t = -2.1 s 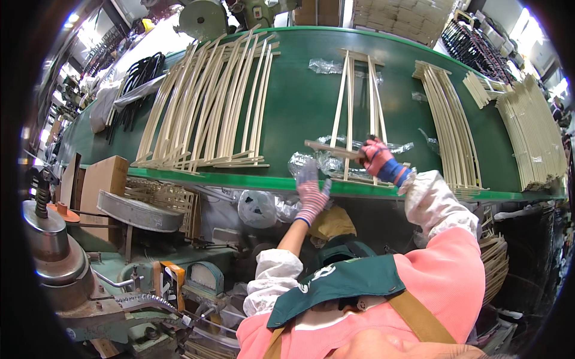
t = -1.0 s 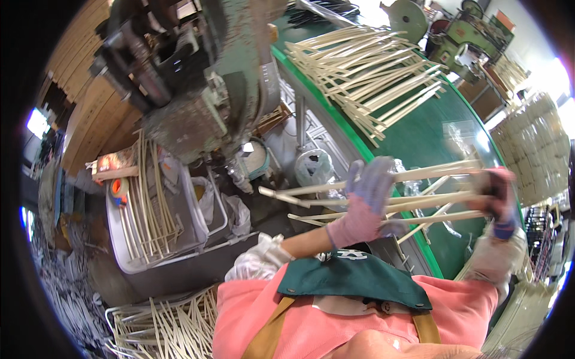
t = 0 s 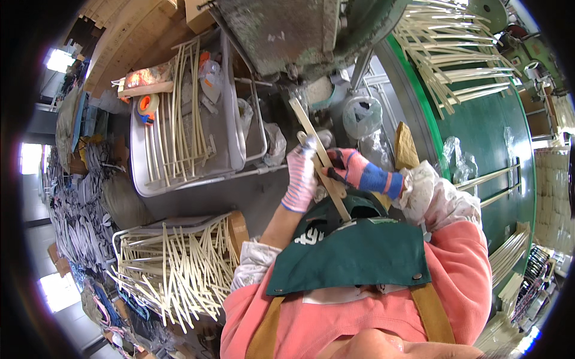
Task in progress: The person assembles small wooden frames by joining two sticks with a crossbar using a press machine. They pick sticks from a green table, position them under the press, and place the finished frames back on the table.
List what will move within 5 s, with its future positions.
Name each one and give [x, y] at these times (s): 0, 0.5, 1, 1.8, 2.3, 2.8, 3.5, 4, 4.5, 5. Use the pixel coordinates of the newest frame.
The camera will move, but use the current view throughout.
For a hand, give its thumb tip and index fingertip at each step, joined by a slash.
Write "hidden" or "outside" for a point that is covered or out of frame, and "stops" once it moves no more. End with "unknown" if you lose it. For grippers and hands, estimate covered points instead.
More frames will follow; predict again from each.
cream two-rod frame with crossbars: [327, 180] [322, 172] [311, 192] [275, 169] [227, 213] [241, 209] [253, 177] [279, 159] [297, 134] [290, 125]
cream two-rod frame with crossbars: [316, 148] [316, 144] [342, 147] [284, 197] [256, 249] [411, 172] [440, 143] [413, 121] [322, 130] [326, 136]
left hand: [311, 136]/[322, 138] [291, 161]/[307, 162] [318, 211]/[321, 214] [274, 188]/[277, 179] [144, 300]/[138, 262] [247, 213]/[251, 200] [234, 161]/[240, 141] [285, 135]/[287, 129] [304, 106]/[307, 110] [306, 102]/[310, 106]
right hand: [323, 172]/[319, 165] [333, 164]/[326, 153] [348, 156]/[347, 154] [339, 166]/[335, 166] [321, 173]/[319, 176] [534, 124]/[530, 118] [555, 83]/[549, 76] [491, 109]/[486, 101] [338, 134]/[330, 129] [317, 93]/[316, 91]

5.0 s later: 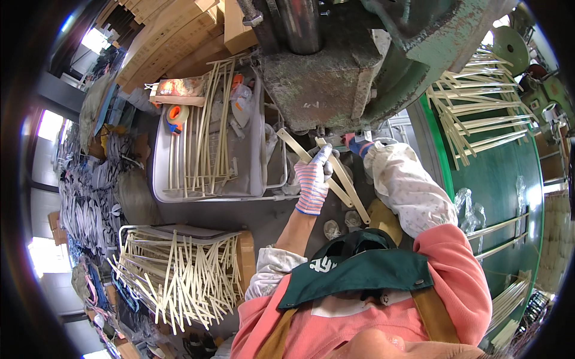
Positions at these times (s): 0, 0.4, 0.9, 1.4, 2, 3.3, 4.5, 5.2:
cream two-rod frame with crossbars: [313, 169] [320, 171] [318, 176] [290, 181] [305, 184] [299, 172] [234, 220] [307, 282]
cream two-rod frame with crossbars: [344, 182] [347, 181] [346, 182] [344, 181] [347, 179] [347, 167] [264, 259] [365, 236]
left hand: [330, 148]/[334, 153] [332, 149]/[336, 154] [325, 153]/[328, 154] [292, 160]/[300, 164] [309, 175]/[316, 179] [294, 169]/[294, 181] [121, 274]/[118, 264] [269, 263]/[271, 250]
right hand: [341, 134]/[341, 132] [339, 135]/[339, 131] [344, 145]/[345, 136] [340, 134]/[341, 127] [330, 137]/[327, 132] [356, 164]/[353, 170] [390, 182]/[386, 182] [379, 224]/[378, 218]

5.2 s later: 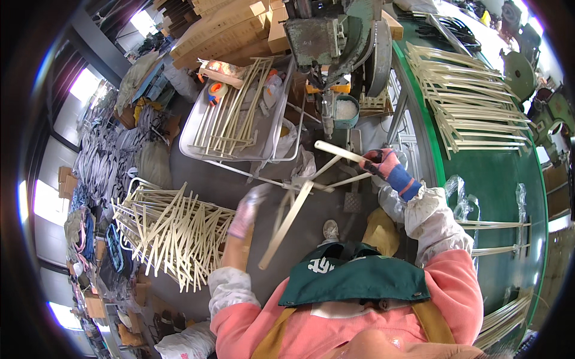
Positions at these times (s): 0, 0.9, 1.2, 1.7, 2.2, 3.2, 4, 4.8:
cream two-rod frame with crossbars: [289, 214] [317, 130] [319, 134] [313, 131] [315, 127] [310, 124] [301, 114] [309, 125]
cream two-rod frame with crossbars: [346, 166] [343, 128] [342, 130] [342, 131] [342, 131] [345, 150] [338, 132] [343, 133]
left hand: [261, 198]/[266, 189] [332, 106]/[328, 113] [333, 114]/[328, 121] [320, 120]/[323, 118] [321, 119]/[323, 117] [324, 110]/[327, 108] [321, 108]/[324, 108] [314, 132]/[316, 132]
right hand: [361, 163]/[362, 163] [347, 129]/[344, 132] [345, 115]/[345, 114] [343, 115]/[342, 114] [343, 105]/[339, 102] [335, 123]/[333, 121] [333, 107]/[328, 114] [351, 145]/[347, 143]

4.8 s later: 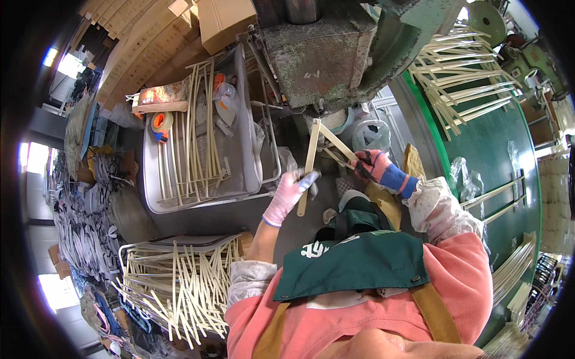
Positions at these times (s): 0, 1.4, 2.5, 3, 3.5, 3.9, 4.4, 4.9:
cream two-rod frame with crossbars: [309, 167] [316, 194] [504, 187] [476, 83] [465, 70] [470, 92] stops
cream two-rod frame with crossbars: [345, 153] [388, 184] [507, 217] [510, 115] [489, 96] [483, 113] stops
cream two-rod frame with crossbars: [495, 203] [495, 203] [495, 203] [495, 203] [495, 203] [495, 203] [500, 213] [504, 212]
left hand: [313, 168]/[312, 162] [299, 214]/[296, 203] [535, 238]/[534, 234] [461, 123]/[465, 98] [393, 142]/[391, 127] [412, 158]/[413, 146] [453, 196]/[453, 196] [449, 209]/[461, 198]
right hand: [356, 164]/[350, 162] [412, 190]/[417, 183] [532, 322]/[541, 285] [501, 141]/[503, 137] [461, 86]/[465, 86] [479, 169]/[479, 169] [459, 227]/[460, 227] [471, 226]/[472, 224]

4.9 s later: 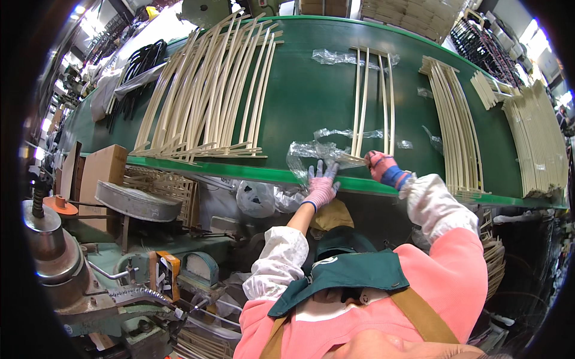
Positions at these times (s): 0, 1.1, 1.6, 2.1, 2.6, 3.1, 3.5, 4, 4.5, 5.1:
cream two-rod frame with crossbars: [371, 106] [420, 48] [426, 72] [431, 42] [368, 145] [255, 321] [252, 326] [244, 326] [227, 327] outside
cream two-rod frame with crossbars: [377, 108] [425, 51] [436, 70] [447, 27] [361, 124] [257, 304] [255, 307] [259, 316] [248, 319] [289, 344]
left hand: [339, 183]/[335, 163] [400, 119]/[381, 89] [339, 72]/[341, 69] [336, 111]/[322, 109] [327, 214]/[280, 197] [246, 290]/[236, 281] [235, 309]/[241, 291] [232, 316]/[254, 299] [251, 312]/[245, 300] outside
right hand: [369, 165]/[368, 161] [465, 58]/[468, 53] [537, 110]/[536, 110] [534, 92]/[537, 87] [532, 74]/[536, 60] [252, 295]/[248, 291] [265, 295]/[250, 291] [283, 315]/[271, 320] [283, 269]/[275, 271] [285, 249]/[288, 246]

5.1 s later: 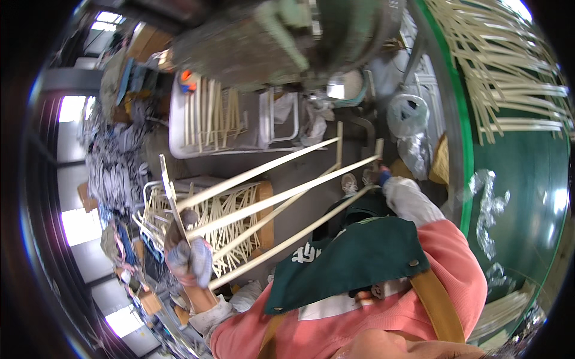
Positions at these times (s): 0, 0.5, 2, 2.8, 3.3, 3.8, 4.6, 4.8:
cream two-rod frame with crossbars: [261, 197] [254, 189] [307, 135] [287, 153] [286, 146] [291, 142] [288, 130] [290, 128]
cream two-rod frame with crossbars: [292, 215] [443, 164] [341, 138] [338, 139] [345, 141] [337, 137] [325, 132] [325, 129]
left hand: [185, 246]/[197, 212] [257, 190]/[261, 178] [317, 120]/[318, 117] [290, 142]/[293, 123] [289, 139]/[292, 118] [298, 133]/[306, 115] [285, 131]/[291, 130] [283, 132]/[287, 139]
right hand: [375, 165]/[377, 167] [568, 143]/[566, 135] [343, 89]/[342, 80] [335, 82]/[332, 75] [339, 91]/[339, 79] [332, 87]/[333, 80] [348, 122]/[348, 131] [346, 124]/[345, 133]

